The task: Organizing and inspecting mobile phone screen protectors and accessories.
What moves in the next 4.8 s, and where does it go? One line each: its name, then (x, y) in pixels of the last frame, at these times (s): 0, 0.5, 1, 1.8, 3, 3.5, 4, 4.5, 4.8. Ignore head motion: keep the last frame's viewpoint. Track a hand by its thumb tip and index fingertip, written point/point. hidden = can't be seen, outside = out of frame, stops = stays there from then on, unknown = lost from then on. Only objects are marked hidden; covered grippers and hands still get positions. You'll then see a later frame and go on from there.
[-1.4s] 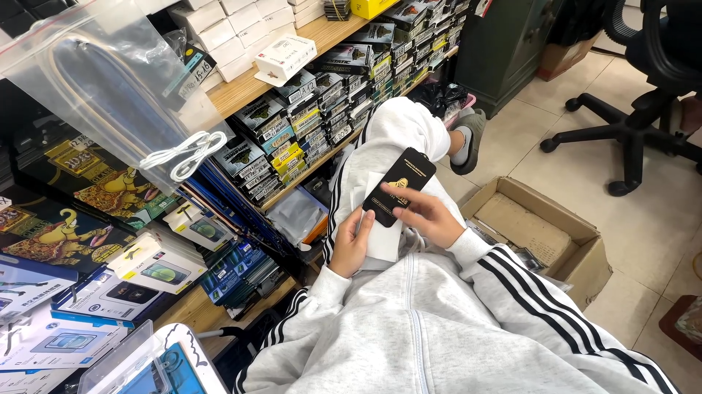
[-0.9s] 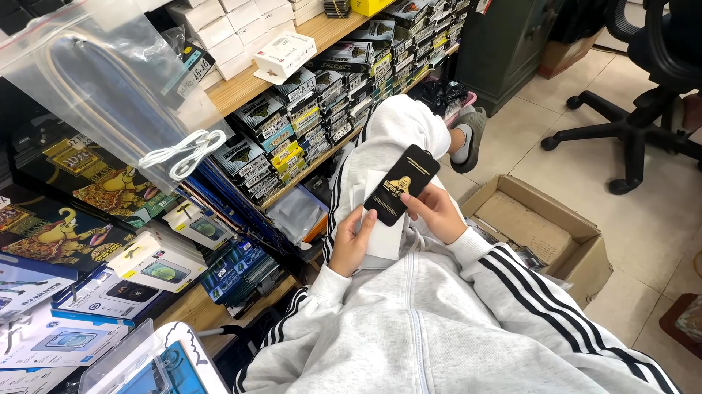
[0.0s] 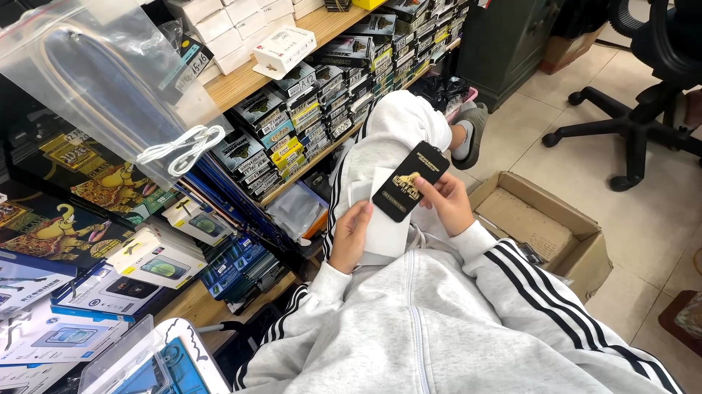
black screen protector with gold print: (410, 181) (413, 179) (423, 161) (423, 166) (410, 184) (409, 187) (403, 193) (400, 198) (399, 199)
left hand: (367, 207)/(380, 211) (368, 206)/(380, 220) (384, 213)/(384, 225) (387, 216)/(388, 225) (382, 213)/(392, 216) stops
right hand: (417, 181)/(418, 182) (425, 175)/(423, 177) (439, 171)/(432, 166) (441, 166)/(432, 175) (421, 177)/(418, 189) (420, 177)/(418, 191) (412, 182)/(413, 197) (408, 185)/(417, 158) (403, 186)/(411, 154)

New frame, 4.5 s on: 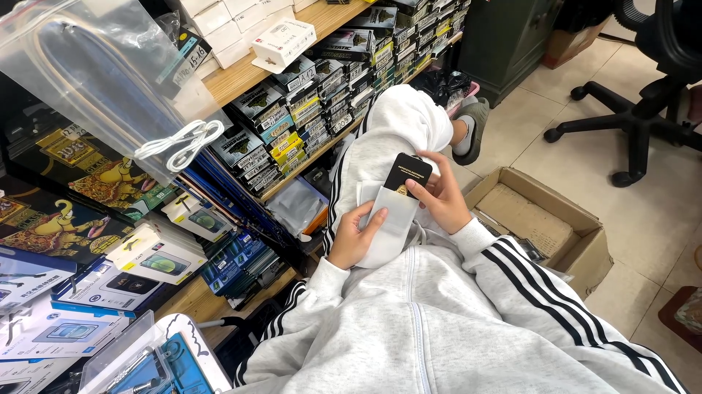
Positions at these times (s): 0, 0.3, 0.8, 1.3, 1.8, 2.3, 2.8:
black screen protector with gold print: (401, 194) (400, 195) (393, 206) (392, 209) (390, 217) stops
right hand: (410, 181)/(418, 154) (405, 182)/(412, 150) (402, 192)/(403, 166) (397, 201)/(399, 167) (394, 198)/(394, 179) (411, 183)/(406, 168) (410, 184)/(405, 182)

